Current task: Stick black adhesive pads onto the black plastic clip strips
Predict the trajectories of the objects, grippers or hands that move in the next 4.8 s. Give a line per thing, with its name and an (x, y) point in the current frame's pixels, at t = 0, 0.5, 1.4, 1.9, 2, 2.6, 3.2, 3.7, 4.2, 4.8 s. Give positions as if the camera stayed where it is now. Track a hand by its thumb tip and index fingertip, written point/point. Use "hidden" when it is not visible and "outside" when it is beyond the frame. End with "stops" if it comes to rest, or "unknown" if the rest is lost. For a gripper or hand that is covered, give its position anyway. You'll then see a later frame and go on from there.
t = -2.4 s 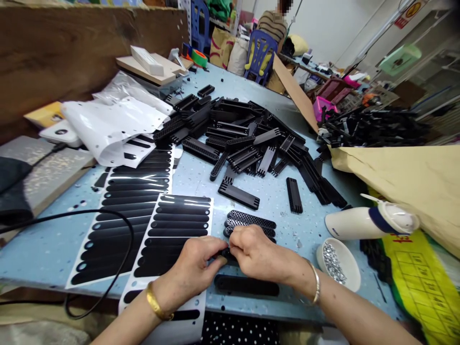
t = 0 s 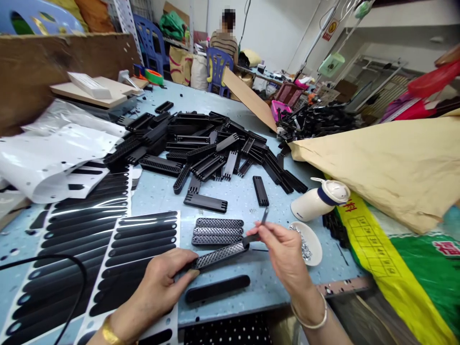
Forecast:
black plastic clip strip: (219, 256) (217, 263) stops
black adhesive pad: (257, 228) (221, 252) (222, 253) (221, 262) (218, 262) stops
left hand: (196, 268)/(202, 262) (190, 265)/(194, 252) (189, 266)/(188, 251) (191, 268)/(198, 260) (191, 270)/(196, 263) (191, 270)/(196, 267) (191, 269)/(195, 266) (191, 256)/(198, 257) (197, 253)/(200, 260) (198, 252)/(200, 260)
right hand: (258, 228)/(253, 227) (233, 262)/(228, 257) (231, 260)/(225, 255) (231, 265)/(225, 263) (229, 266)/(222, 263) (224, 265)/(218, 266) (223, 264)/(218, 266) (224, 264)/(217, 266) (224, 262)/(219, 267) (224, 263)/(221, 268)

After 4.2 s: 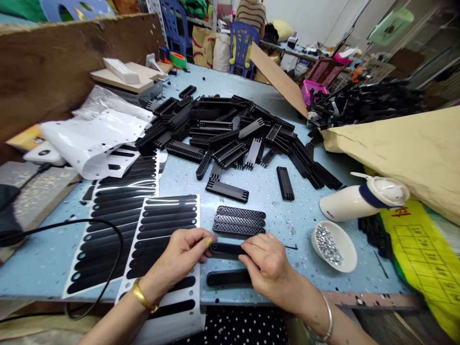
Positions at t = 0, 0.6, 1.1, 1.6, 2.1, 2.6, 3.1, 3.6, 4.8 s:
white sheet of black adhesive pads: (164, 254) (164, 254) (164, 254) (164, 254) (164, 254) (164, 254) (164, 254) (160, 269) (147, 307)
left hand: (217, 238)/(219, 245) (218, 238)/(219, 245) (217, 244)/(220, 247) (220, 242)/(220, 249) (219, 243)/(220, 249) (219, 242)/(220, 248) (218, 239)/(220, 241) (115, 328)/outside outside/(118, 336)
right hand: (244, 252)/(239, 255) (245, 252)/(240, 256) (245, 252)/(240, 256) (244, 254)/(238, 253) (247, 256)/(238, 248) (251, 256)/(241, 244) (282, 248)/(273, 247) outside (130, 331)/(110, 322)

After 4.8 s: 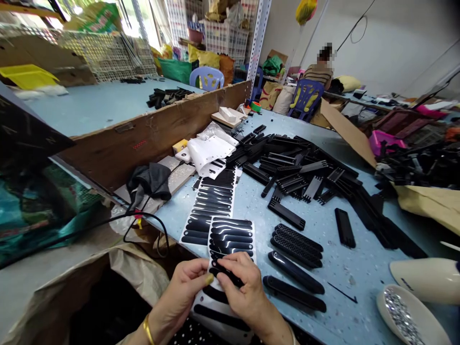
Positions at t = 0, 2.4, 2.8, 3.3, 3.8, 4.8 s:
black adhesive pad: (230, 276) (313, 263) (312, 267) (311, 269) (314, 265) (318, 259)
white sheet of black adhesive pads: (229, 268) (237, 218) stops
left hand: (218, 278)/(221, 272) (294, 261)/(289, 254) (297, 251)/(286, 260) (297, 250)/(287, 256) (281, 245)/(277, 244) (278, 241)/(281, 240)
right hand: (223, 275)/(216, 262) (325, 276)/(325, 271) (321, 281)/(316, 269) (321, 284)/(315, 268) unknown

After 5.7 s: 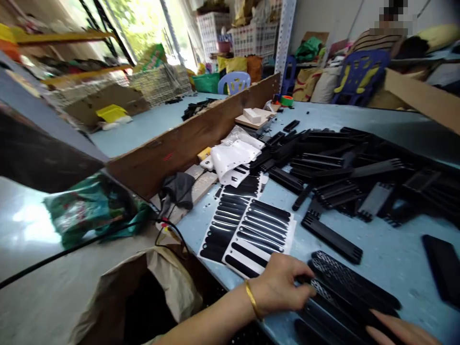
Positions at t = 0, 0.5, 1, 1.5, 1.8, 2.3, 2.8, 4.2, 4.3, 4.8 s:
black plastic clip strip: (344, 303) (348, 297) (348, 297) (350, 296) (350, 296) (347, 296) (347, 297) (353, 300) stops
left hand: (311, 292)/(317, 282) (310, 275)/(318, 275) (311, 273)/(318, 274) (312, 274)/(318, 275) (313, 275)/(320, 276) (312, 274)/(317, 274) (312, 275)/(317, 274) (317, 271)/(317, 275) stops

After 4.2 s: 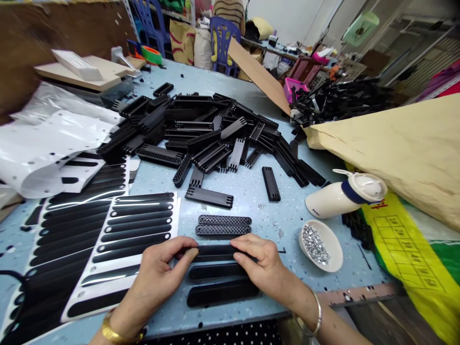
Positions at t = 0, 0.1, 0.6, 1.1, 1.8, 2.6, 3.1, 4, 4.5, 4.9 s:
black plastic clip strip: (221, 254) (222, 254) (222, 254) (224, 253) (220, 253) (223, 253) (222, 252) (235, 251) (231, 251) (223, 251)
black adhesive pad: (221, 250) (222, 251) (222, 250) (224, 249) (220, 250) (223, 250) (222, 249) (237, 247) (231, 247) (223, 249)
left hand: (196, 248)/(199, 250) (196, 248)/(199, 249) (197, 247)/(201, 249) (197, 248)/(198, 250) (207, 256)/(211, 250) (203, 260)/(207, 242) unknown
right hand: (238, 254)/(226, 243) (237, 253)/(226, 242) (238, 255)/(228, 243) (269, 243)/(262, 242) (235, 253)/(234, 245) (262, 237)/(254, 243) (254, 236)/(253, 252) (250, 254)/(249, 255) (260, 253)/(255, 246) (252, 258)/(254, 259)

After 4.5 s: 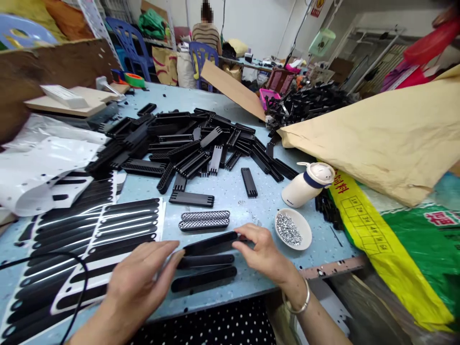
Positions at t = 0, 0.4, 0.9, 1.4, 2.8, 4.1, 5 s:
black plastic clip strip: (211, 243) (207, 245) (203, 251) stops
black plastic clip strip: (204, 224) (204, 224) (204, 224) (204, 224) (204, 224) (204, 224) (203, 235)
black adhesive pad: (211, 241) (207, 243) (202, 249) stops
black adhesive pad: hidden hidden hidden outside (185, 231) (215, 220) (208, 231)
white sheet of black adhesive pads: (115, 247) (115, 247) (118, 284) (99, 327) (101, 264) (97, 255) (97, 255)
right hand: (235, 242)/(231, 236) (231, 249)/(232, 248) outside/(93, 344) outside (174, 226)/(177, 216) (225, 227)/(220, 225) (216, 233)/(210, 231)

